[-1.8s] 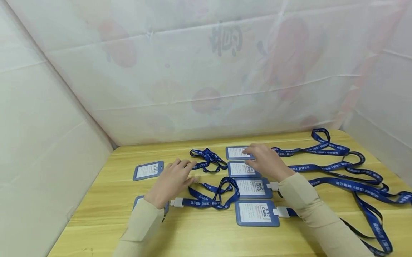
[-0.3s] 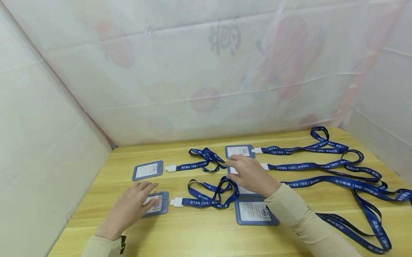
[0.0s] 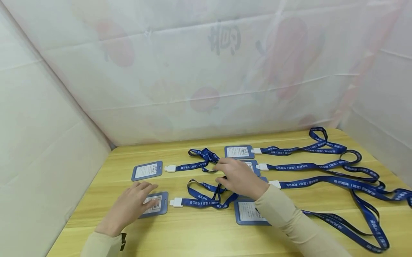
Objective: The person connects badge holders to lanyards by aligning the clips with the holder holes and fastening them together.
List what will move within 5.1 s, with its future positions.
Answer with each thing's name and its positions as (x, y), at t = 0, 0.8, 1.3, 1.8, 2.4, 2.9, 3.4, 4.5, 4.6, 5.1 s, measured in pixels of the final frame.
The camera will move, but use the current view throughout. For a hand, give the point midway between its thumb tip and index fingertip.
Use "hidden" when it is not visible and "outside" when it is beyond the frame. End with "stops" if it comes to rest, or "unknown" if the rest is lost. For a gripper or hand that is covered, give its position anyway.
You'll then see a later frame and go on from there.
blue lanyard with white clip: (211, 198) (211, 198) (211, 198) (211, 198) (211, 198) (211, 198) (217, 191) stops
left hand: (159, 197) (160, 203) (161, 206) stops
right hand: (217, 177) (205, 179) (194, 184) (185, 186) (178, 190) (175, 195) (174, 203) (183, 205) stops

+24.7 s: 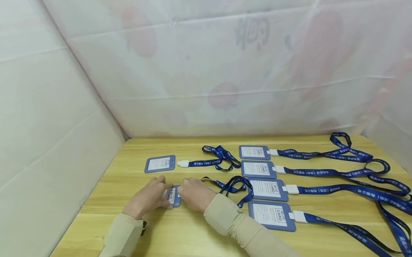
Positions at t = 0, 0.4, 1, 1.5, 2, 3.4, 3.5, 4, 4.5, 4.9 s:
blue lanyard with white clip: (229, 188) (228, 188) (229, 188) (229, 188) (230, 186) (209, 195) stops
left hand: (173, 200) (173, 200) (173, 200) (173, 200) (173, 200) (172, 179) (172, 178) (171, 173) (167, 169) (166, 167)
right hand: (185, 198) (187, 198) (190, 198) (191, 197) (191, 196) (188, 188) (188, 187) (190, 180) (189, 176) (191, 173)

